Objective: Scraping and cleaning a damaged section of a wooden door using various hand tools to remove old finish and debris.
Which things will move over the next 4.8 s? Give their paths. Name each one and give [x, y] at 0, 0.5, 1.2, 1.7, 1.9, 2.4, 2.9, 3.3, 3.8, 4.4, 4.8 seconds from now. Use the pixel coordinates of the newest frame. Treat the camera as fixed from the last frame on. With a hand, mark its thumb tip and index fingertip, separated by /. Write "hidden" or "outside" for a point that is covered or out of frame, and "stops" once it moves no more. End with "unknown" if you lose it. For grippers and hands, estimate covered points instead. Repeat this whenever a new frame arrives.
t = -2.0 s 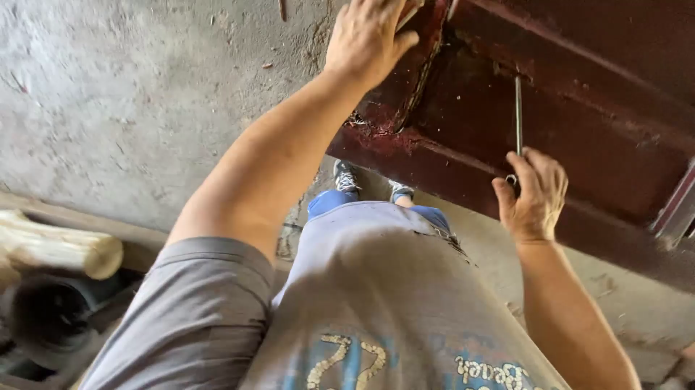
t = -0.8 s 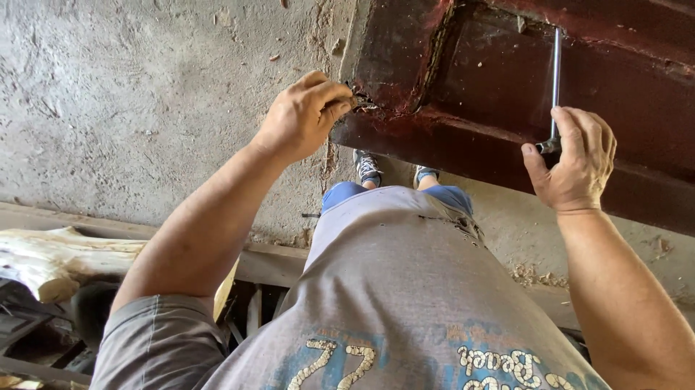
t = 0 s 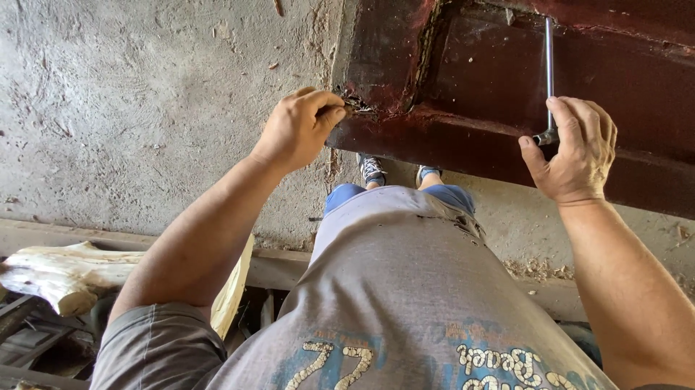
small screwdriver with brown handle: [346, 108] [345, 130] [345, 113] [331, 121] [339, 117] [346, 128] [345, 137] [342, 134] [365, 131] [372, 135] [345, 127]
left hand: [340, 113]/[338, 105] [336, 129]/[348, 136] [338, 114]/[342, 112] [341, 125]/[345, 122] [337, 124]/[335, 112] [352, 136]/[355, 132] [352, 143]/[349, 133] [359, 135]/[360, 129] [366, 139]/[360, 134] [371, 141]/[366, 139] [354, 139]/[351, 141]

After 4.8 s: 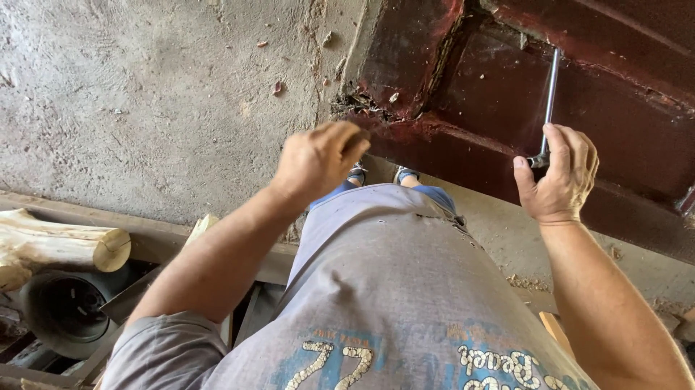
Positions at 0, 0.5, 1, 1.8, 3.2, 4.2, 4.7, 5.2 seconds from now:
small screwdriver with brown handle: [354, 124] [321, 109] [317, 105] [311, 99] hidden [341, 104] [359, 110] [334, 118]
left hand: [364, 139]/[359, 140] [326, 115]/[313, 104] [320, 112]/[324, 120] [310, 99]/[309, 92] [373, 77]/[341, 97] [343, 107]/[339, 106] [363, 112]/[351, 119] [349, 115]/[343, 116]

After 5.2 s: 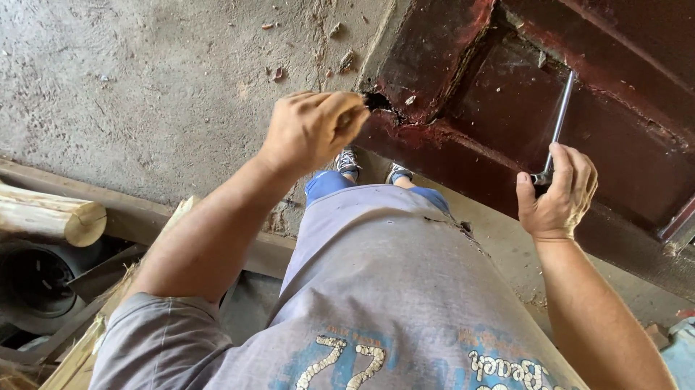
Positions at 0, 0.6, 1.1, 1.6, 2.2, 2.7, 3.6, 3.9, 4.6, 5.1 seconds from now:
small screwdriver with brown handle: [350, 115] [323, 100] [325, 97] [344, 99] [355, 76] [312, 103] [318, 104] [346, 108] [318, 98] [303, 89]
left hand: [366, 114]/[359, 113] [314, 90]/[319, 102] [308, 88]/[321, 91] [331, 84]/[352, 98] [368, 82]/[374, 59] [314, 104]/[317, 102] [324, 103]/[323, 100] [353, 107]/[352, 101] [317, 103]/[319, 103] [304, 84]/[301, 90]

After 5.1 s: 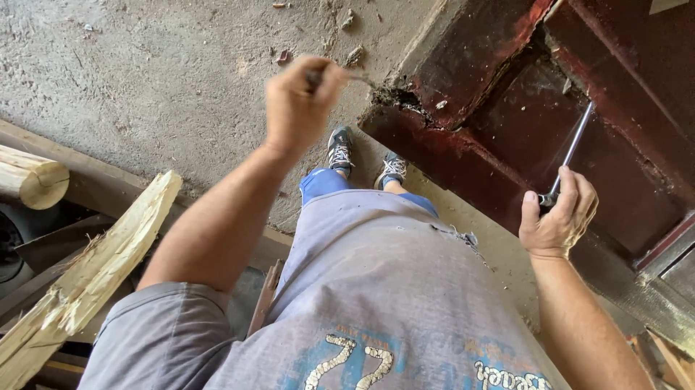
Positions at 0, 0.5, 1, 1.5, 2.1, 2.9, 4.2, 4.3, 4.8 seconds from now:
small screwdriver with brown handle: [341, 76] [319, 76] [338, 95] [326, 87] [346, 123] [358, 88] [319, 68] [358, 105] [323, 91]
left hand: [343, 71]/[338, 77] [316, 70]/[317, 75] [331, 85]/[333, 96] [313, 96]/[318, 84] [357, 125]/[356, 115] [360, 92]/[364, 82] [327, 64]/[333, 69] [380, 111]/[382, 103] [323, 87]/[330, 82]

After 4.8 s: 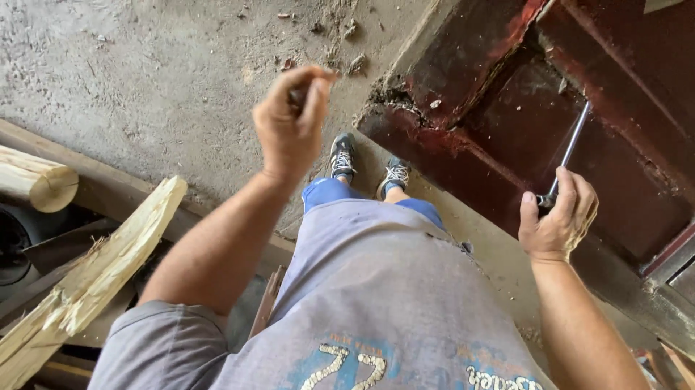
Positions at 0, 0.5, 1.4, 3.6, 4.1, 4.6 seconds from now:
small screwdriver with brown handle: [317, 86] [383, 95] [351, 94] hidden hidden hidden
left hand: [317, 82]/[324, 77] [386, 96]/[388, 97] [356, 91]/[363, 95] unknown

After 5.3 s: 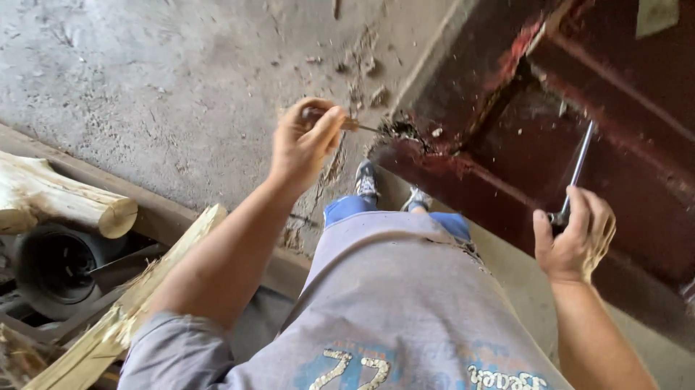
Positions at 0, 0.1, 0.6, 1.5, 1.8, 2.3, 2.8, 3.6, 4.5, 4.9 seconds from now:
small screwdriver with brown handle: [346, 122] [370, 127] [355, 124] [332, 124] [345, 135] [326, 121] [317, 114] [328, 117] [336, 132] [330, 127]
L-shaped metal socket wrench: [576, 177] [573, 183] [555, 190] [548, 186] [542, 187] [534, 186] stops
left hand: [339, 115]/[339, 119] [364, 120]/[365, 123] [361, 119]/[358, 119] [327, 112]/[327, 120] [341, 124]/[342, 134] [327, 116]/[331, 118] [316, 111]/[321, 111] [324, 110]/[330, 115] [340, 132]/[343, 132] [333, 127]/[335, 129]
right hand: [541, 212]/[571, 189] [539, 218]/[569, 194] [522, 224]/[550, 202] [515, 222]/[544, 201] [510, 222]/[536, 200] [504, 223]/[527, 200] stops

